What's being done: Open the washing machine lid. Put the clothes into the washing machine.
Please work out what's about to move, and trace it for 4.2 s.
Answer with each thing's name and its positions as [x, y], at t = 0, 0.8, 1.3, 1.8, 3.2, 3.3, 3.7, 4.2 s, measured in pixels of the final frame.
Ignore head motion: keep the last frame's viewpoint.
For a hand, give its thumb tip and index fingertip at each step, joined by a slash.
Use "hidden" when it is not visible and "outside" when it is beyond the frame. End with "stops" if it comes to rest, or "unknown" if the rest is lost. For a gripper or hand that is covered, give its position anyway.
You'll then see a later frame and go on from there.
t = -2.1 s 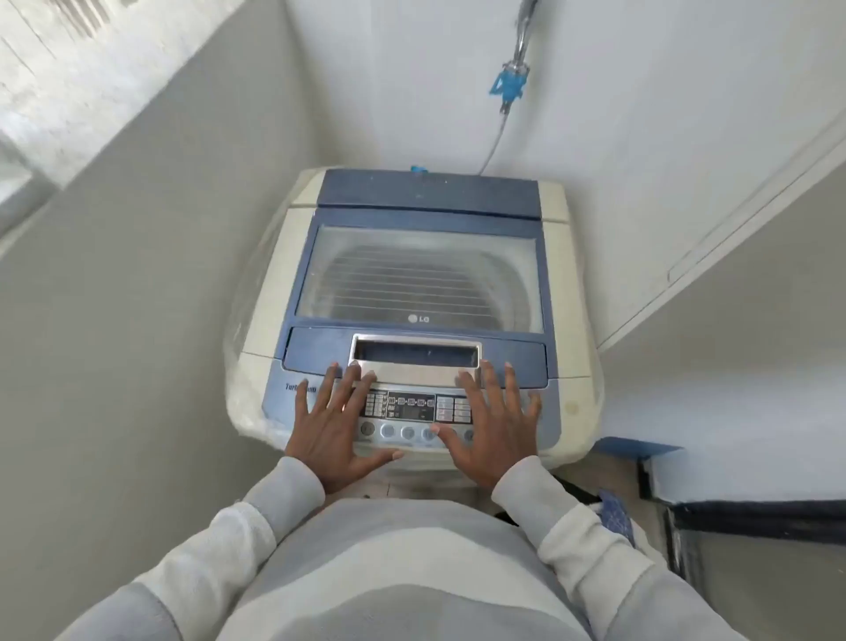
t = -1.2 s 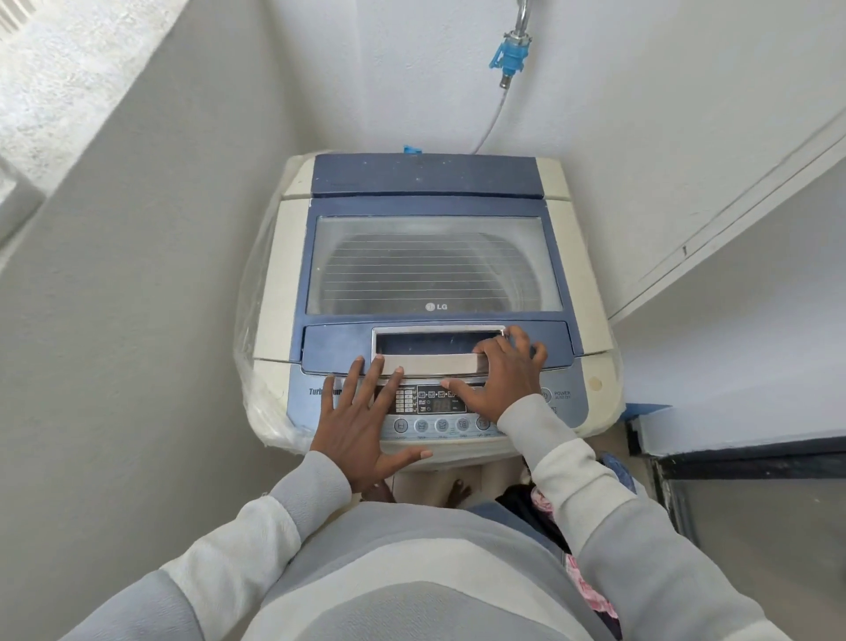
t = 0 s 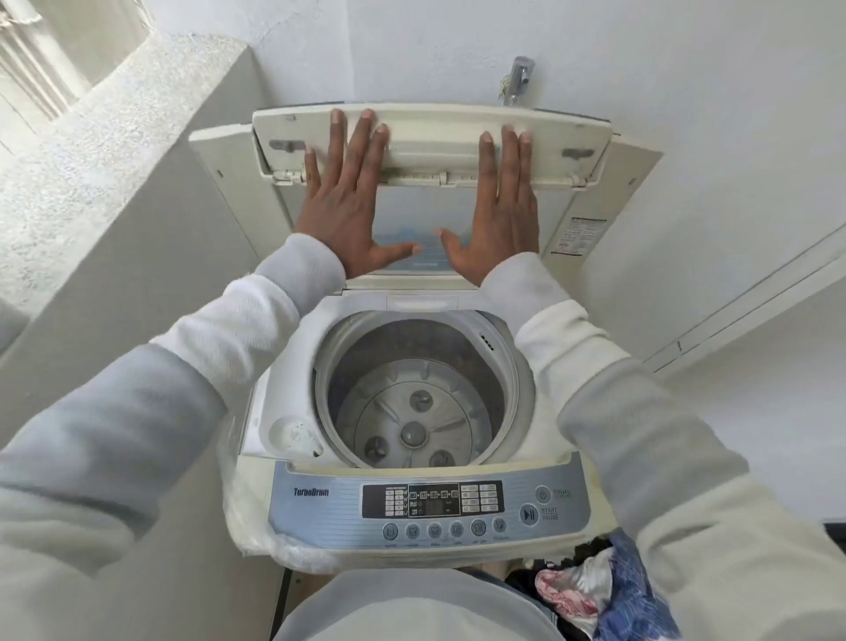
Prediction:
washing machine lid with window: [423, 205] [421, 177] [633, 342] stops
blue plaid garment: [634, 597] [634, 597] [634, 597] [634, 597] [620, 619] [613, 630] [636, 632] outside
left hand: [422, 243]/[375, 133] [404, 174]/[381, 73] [454, 314]/[442, 251] [674, 619]/[672, 556] outside outside outside outside
right hand: [443, 223]/[494, 138] [441, 177]/[476, 95] [501, 311]/[539, 261] [663, 607]/[695, 582] outside outside outside outside

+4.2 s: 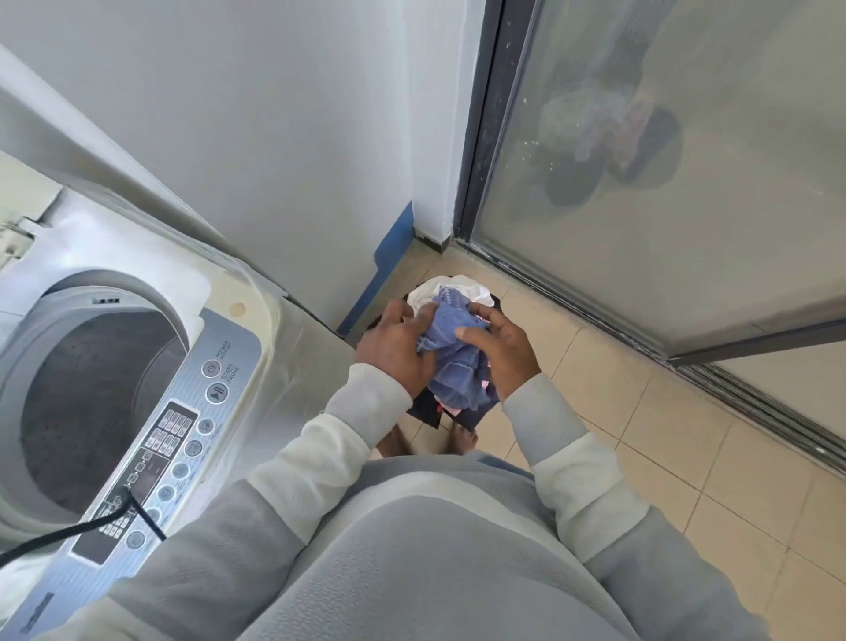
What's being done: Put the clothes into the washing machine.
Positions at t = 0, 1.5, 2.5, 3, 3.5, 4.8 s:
blue plaid garment: [453, 346] [457, 329] [462, 290] [429, 274] [346, 262] [213, 378]
left hand: [438, 341]/[430, 299] [477, 347]/[450, 291] [485, 328]/[443, 281] [430, 311]/[400, 279] [315, 286]/[281, 279] [75, 427]/[80, 426]
right hand: [446, 328]/[457, 309] [469, 334]/[484, 291] [451, 318]/[469, 274] [446, 279]/[463, 243] [260, 285]/[295, 252] [68, 397]/[84, 377]

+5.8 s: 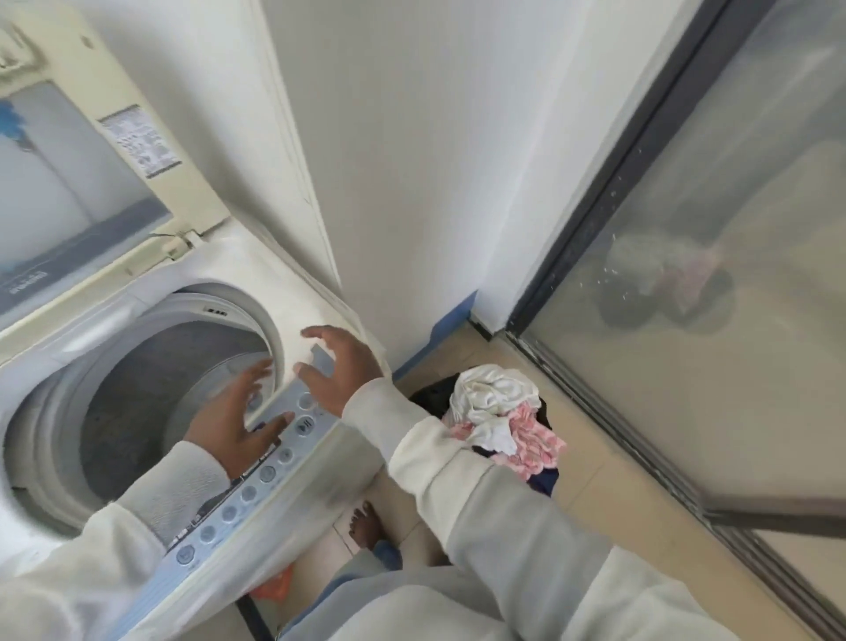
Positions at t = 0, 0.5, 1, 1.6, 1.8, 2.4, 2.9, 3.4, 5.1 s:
white garment: [492, 400] [492, 400] [492, 400] [497, 394] [501, 400] [551, 386] [562, 389] [556, 417] [555, 427]
left hand: [297, 418]/[277, 365] [470, 447]/[476, 398] [481, 393]/[491, 362] [480, 453]/[485, 409] [474, 437]/[483, 425] [568, 387]/[561, 385] [570, 428]/[586, 317] [577, 405]/[578, 371] [555, 467]/[573, 342]
right hand: [298, 367]/[304, 335] [496, 427]/[500, 403] [508, 433]/[515, 414] [498, 430]/[496, 421] [509, 428]/[512, 419] [540, 423]/[555, 397] [576, 399]/[558, 363] [561, 415]/[580, 370] [547, 440]/[577, 390]

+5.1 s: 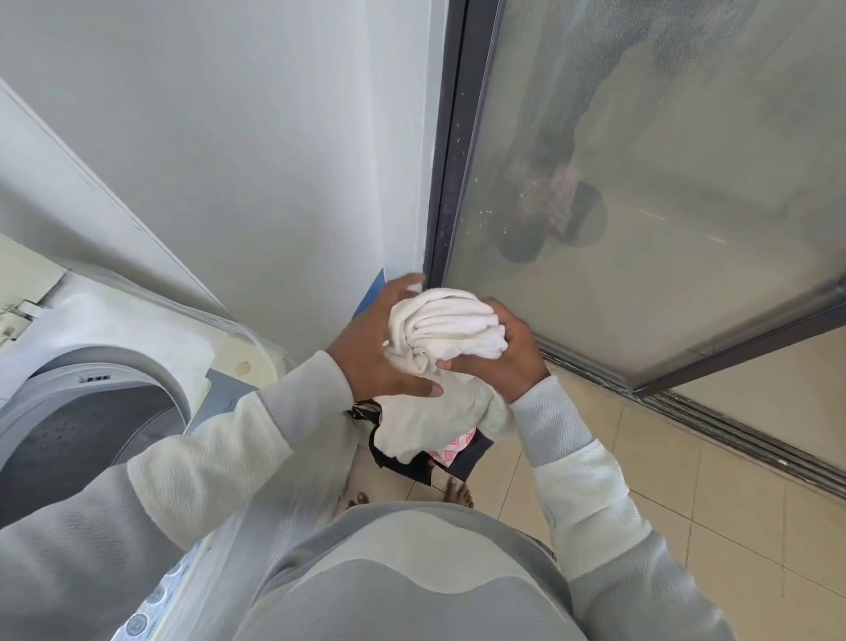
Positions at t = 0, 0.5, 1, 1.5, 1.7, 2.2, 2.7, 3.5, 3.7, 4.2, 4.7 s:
white garment: [443, 357] [444, 331] [452, 343] [449, 329] [455, 335] [446, 311] [401, 327] [104, 443] [142, 474] stops
left hand: [445, 388]/[429, 278] [429, 354]/[417, 305] [451, 394]/[444, 272] [437, 344]/[426, 301] [456, 365]/[449, 309] [447, 349]/[433, 261] [379, 352]/[350, 308] outside outside [213, 390]/[185, 356] [423, 370]/[418, 327]
right hand: [436, 369]/[453, 319] [462, 343]/[488, 274] [439, 354]/[460, 301] [452, 356]/[475, 275] [453, 352]/[474, 304] [464, 345]/[473, 249] [423, 313]/[420, 274] [16, 422]/[43, 427] [42, 438]/[76, 426] [198, 353]/[211, 315] [441, 376]/[458, 352]

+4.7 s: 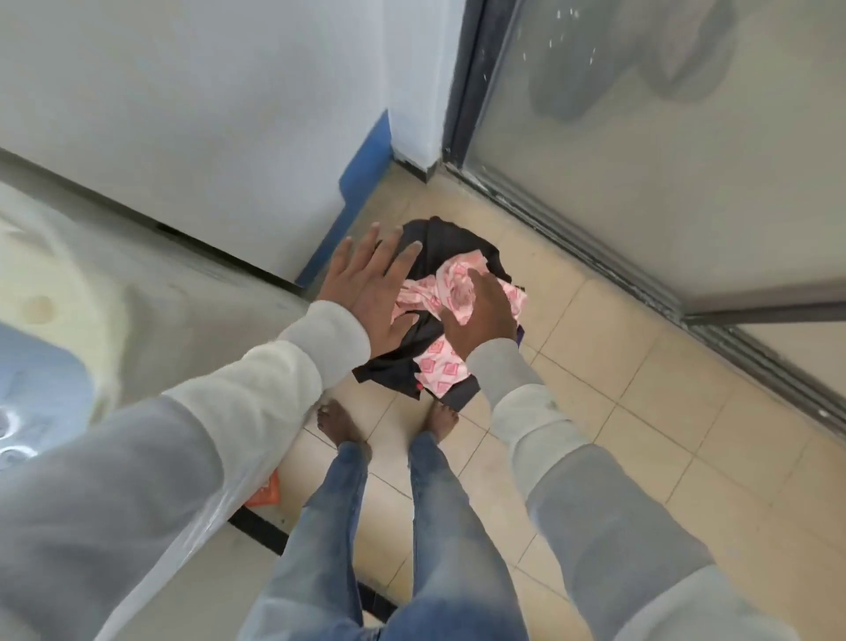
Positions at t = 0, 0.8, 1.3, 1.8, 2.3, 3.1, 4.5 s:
pink patterned garment: [452, 304] [464, 320] [471, 322] [458, 341] [417, 381] [320, 474] [235, 506]
left hand: [413, 308]/[414, 235] [425, 331]/[454, 291] [468, 299]/[484, 296] [470, 396]/[477, 235] [420, 406]/[432, 332] [250, 527]/[172, 357] [196, 509]/[122, 358]
right hand: [444, 307]/[475, 271] [470, 309]/[464, 297] [470, 316]/[491, 281] [430, 348]/[433, 304] [394, 397]/[419, 272] [277, 485]/[338, 301] unknown

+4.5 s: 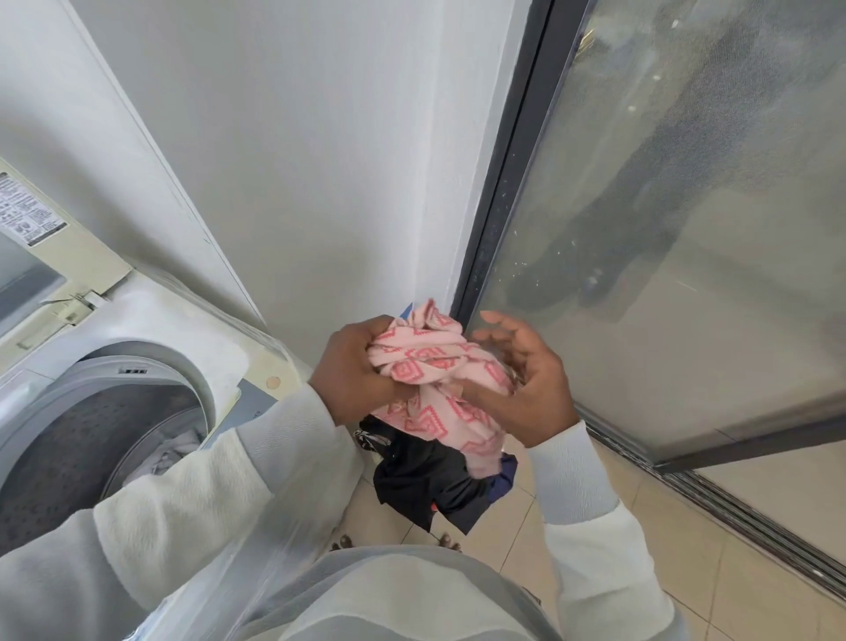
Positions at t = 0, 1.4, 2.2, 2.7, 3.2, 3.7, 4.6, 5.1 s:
pink patterned garment: [439, 381] [448, 368] [141, 386] [44, 515] hidden hidden hidden hidden
black garment: [430, 478] [430, 478] [430, 478] [430, 478] [430, 478] [430, 478] [452, 398] [484, 396]
left hand: [422, 390]/[417, 349] [436, 403]/[413, 323] [57, 392]/[130, 378] outside/[11, 535] [99, 393]/[130, 403] [408, 420]/[400, 368] [444, 444]/[416, 398] [453, 373]/[462, 371]
right hand: [447, 391]/[481, 314] [458, 371]/[469, 333] [173, 351]/[178, 345] [50, 433]/[67, 444] [158, 369]/[179, 359] [415, 406]/[431, 379] [452, 416]/[456, 420] [483, 386]/[499, 352]

